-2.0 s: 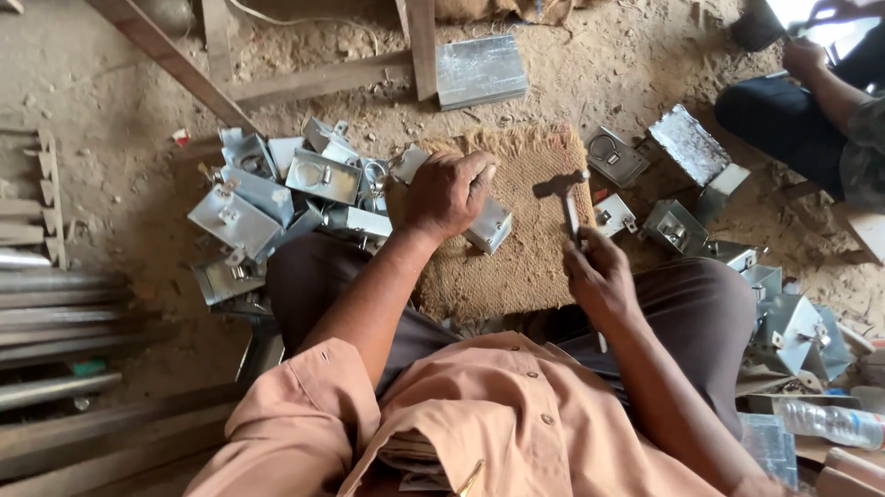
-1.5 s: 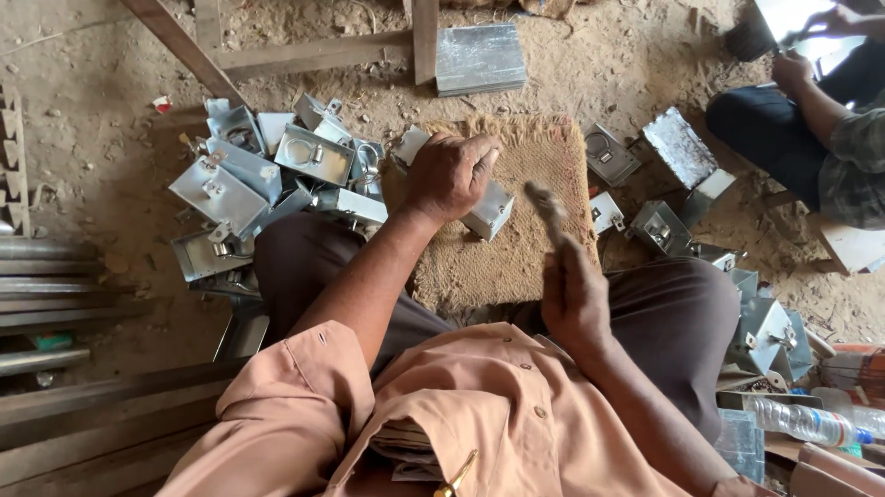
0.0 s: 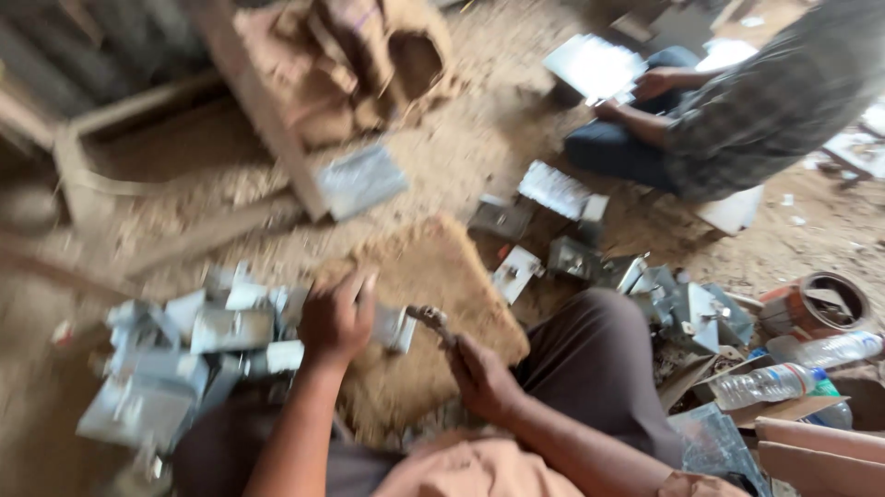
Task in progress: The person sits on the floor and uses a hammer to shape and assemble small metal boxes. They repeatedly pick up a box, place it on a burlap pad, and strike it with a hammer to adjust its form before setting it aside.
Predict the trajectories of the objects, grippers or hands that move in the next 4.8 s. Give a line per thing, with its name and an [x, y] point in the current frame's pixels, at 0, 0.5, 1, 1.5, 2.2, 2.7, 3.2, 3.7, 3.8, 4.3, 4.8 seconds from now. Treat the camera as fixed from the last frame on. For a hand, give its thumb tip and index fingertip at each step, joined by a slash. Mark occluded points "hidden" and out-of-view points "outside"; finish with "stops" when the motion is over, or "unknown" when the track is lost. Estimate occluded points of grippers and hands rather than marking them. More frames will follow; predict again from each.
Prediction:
small ball-peen hammer: [445, 333] [469, 327] stops
open galvanized metal box with ring and latch: [365, 323] [359, 335] [360, 337] stops
left hand: [369, 279]/[373, 269] [370, 294]/[375, 285] [373, 296]/[378, 291] stops

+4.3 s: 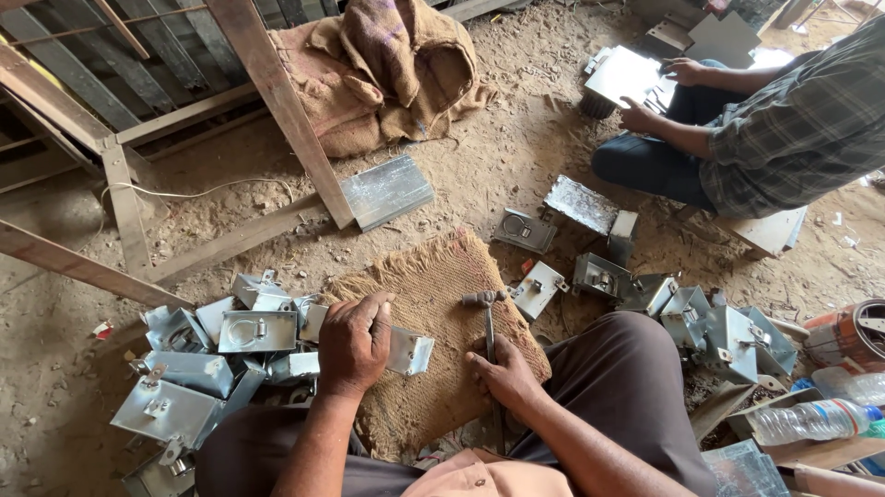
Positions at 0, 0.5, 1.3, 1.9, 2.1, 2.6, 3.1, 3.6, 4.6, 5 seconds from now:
small ball-peen hammer: [489, 329] [490, 330] [489, 327] [488, 326] [489, 325] [499, 316] stops
open galvanized metal box with ring and latch: [375, 341] [376, 342] [377, 341] [375, 341] [375, 340] [379, 346] [378, 331] [377, 319] [354, 349] [362, 310]
left hand: [387, 302]/[392, 295] [386, 303]/[392, 294] [386, 302]/[391, 294] [386, 303]/[391, 294] [385, 302]/[390, 292] [393, 312]/[393, 304] [389, 323]/[387, 322] [383, 310]/[384, 312] [337, 354]/[344, 331] [373, 318]/[368, 298]
right hand: [469, 354]/[473, 353] [468, 353]/[474, 352] [468, 352]/[474, 352] [468, 350]/[474, 351] [468, 350]/[473, 350] [480, 346]/[483, 349] [482, 340]/[483, 337] stops

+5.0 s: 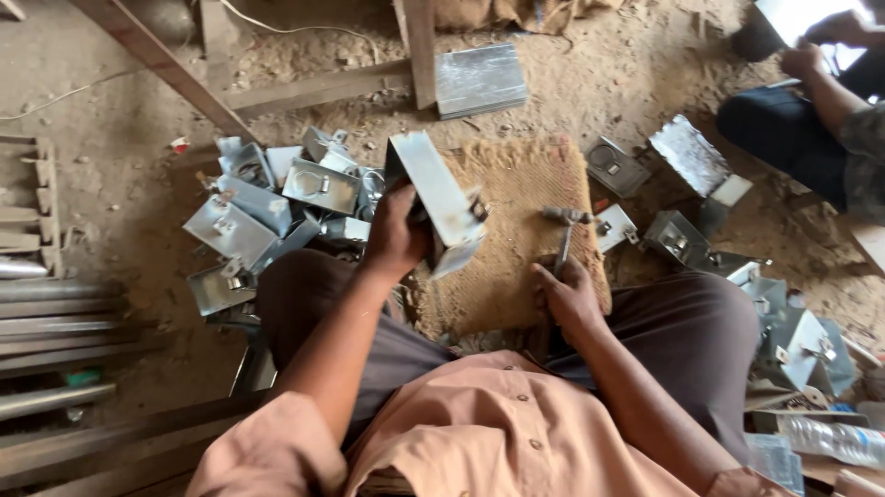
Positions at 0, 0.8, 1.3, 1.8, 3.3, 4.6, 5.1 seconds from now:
open galvanized metal box with ring and latch: [434, 202] [434, 197] [440, 194] [435, 189] [445, 198] [456, 182] [456, 176]
left hand: [443, 213]/[444, 190] [463, 206]/[439, 193] [432, 190]/[440, 188] [461, 198]/[454, 195] [469, 204]/[454, 199] [472, 210]/[471, 185] [466, 212]/[462, 178]
right hand: [537, 265]/[539, 267] [537, 269]/[538, 268] [539, 269]/[541, 267] [542, 272]/[544, 268] [544, 273]/[546, 275] [543, 264]/[542, 265] [560, 259]/[555, 255]

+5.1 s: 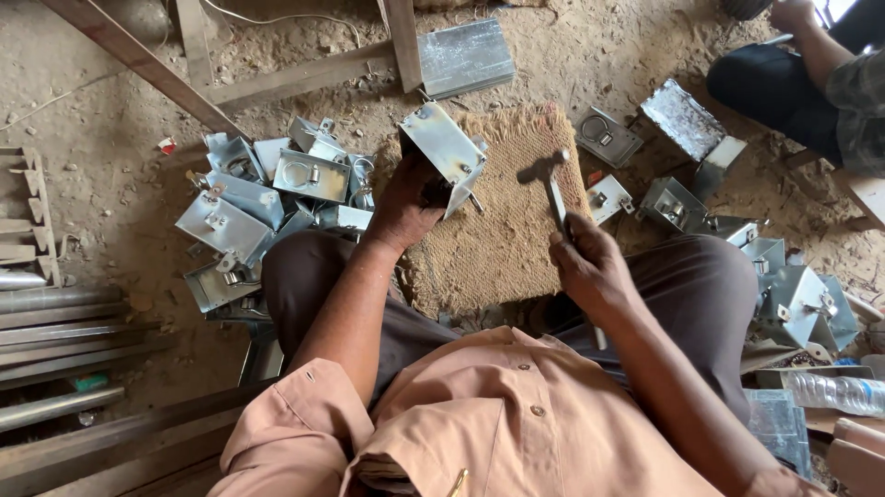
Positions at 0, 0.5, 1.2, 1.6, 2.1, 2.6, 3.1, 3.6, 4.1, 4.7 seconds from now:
small ball-peen hammer: [559, 207] [520, 183] [541, 188] [591, 195] [556, 195] [555, 223] [555, 221] [541, 217] stops
left hand: [455, 192]/[449, 157] [457, 192]/[451, 158] [464, 194]/[454, 165] [466, 194]/[457, 166] [465, 192]/[458, 170] [467, 196]/[459, 166] [467, 199]/[460, 168] [437, 170]/[432, 155] [439, 167]/[430, 177] [417, 173]/[421, 172]
right hand: [551, 232]/[545, 229] [545, 238]/[534, 173] [539, 237]/[547, 176] [572, 238]/[578, 193] [547, 233]/[557, 187] [537, 248]/[540, 239] [536, 245]/[539, 237] [523, 242]/[531, 234] stops

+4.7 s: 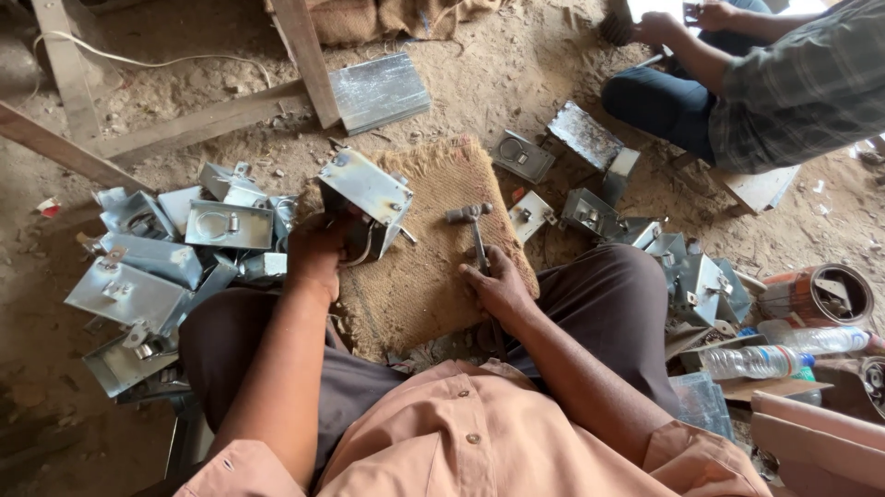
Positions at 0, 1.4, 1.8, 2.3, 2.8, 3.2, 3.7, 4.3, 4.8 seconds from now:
small ball-peen hammer: [478, 242] [490, 245] [490, 244] [469, 239] [436, 244] [452, 239] [435, 232] [463, 247] [468, 246]
open galvanized metal box with ring and latch: [364, 200] [337, 178] [273, 235] [331, 241] [335, 240] [335, 239] [338, 236] [325, 236] [327, 219]
left hand: [351, 213]/[355, 211] [310, 210]/[321, 201] [269, 242]/[268, 236] [312, 273]/[317, 254] [311, 274]/[317, 256] [314, 274]/[316, 259] [314, 268]/[319, 252] [325, 242]/[317, 239] [301, 229]/[315, 233]
right hand: [463, 266]/[470, 258] [475, 269]/[478, 259] [474, 266]/[478, 258] [469, 263]/[466, 237] [454, 281]/[446, 243] [456, 260]/[449, 223] [447, 265]/[441, 226] [457, 269]/[456, 264] [462, 271]/[458, 264]

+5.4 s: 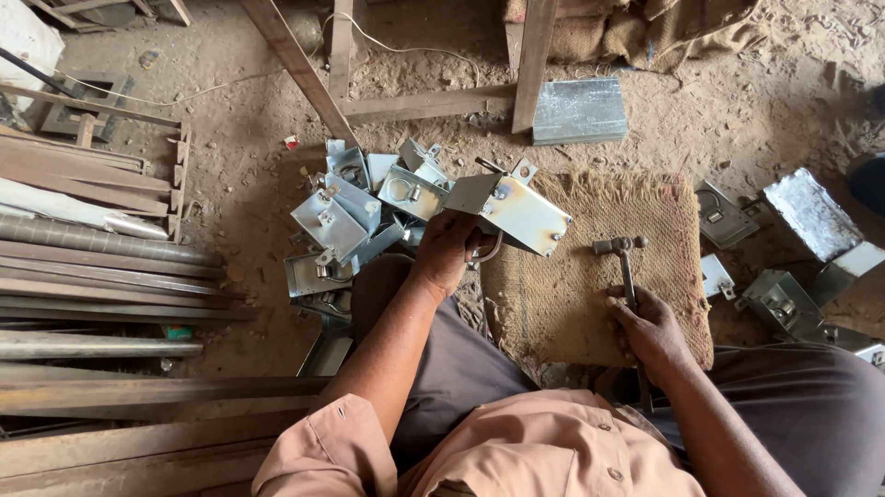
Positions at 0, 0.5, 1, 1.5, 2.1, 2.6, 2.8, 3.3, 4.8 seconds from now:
small ball-peen hammer: [628, 277] [627, 278] [628, 273] [612, 267] [607, 268] [627, 267] [630, 266] [631, 264] [621, 260]
open galvanized metal box with ring and latch: [509, 211] [512, 216] [511, 212] [528, 211] [533, 216] [527, 208] [533, 217] stops
left hand: [475, 210]/[479, 223] [478, 211]/[483, 225] [475, 208]/[479, 224] [518, 219]/[518, 212] [527, 229]/[527, 222] [520, 223]/[521, 215] [524, 229]/[520, 229] [537, 244]/[532, 231] [573, 261]/[538, 205]
right hand: [611, 301]/[607, 292] [611, 300]/[607, 293] [609, 296]/[607, 291] [594, 291]/[591, 283] [586, 291]/[587, 287] [608, 283]/[603, 284] [602, 282]/[605, 282] [601, 282]/[604, 282] [593, 286]/[600, 291]

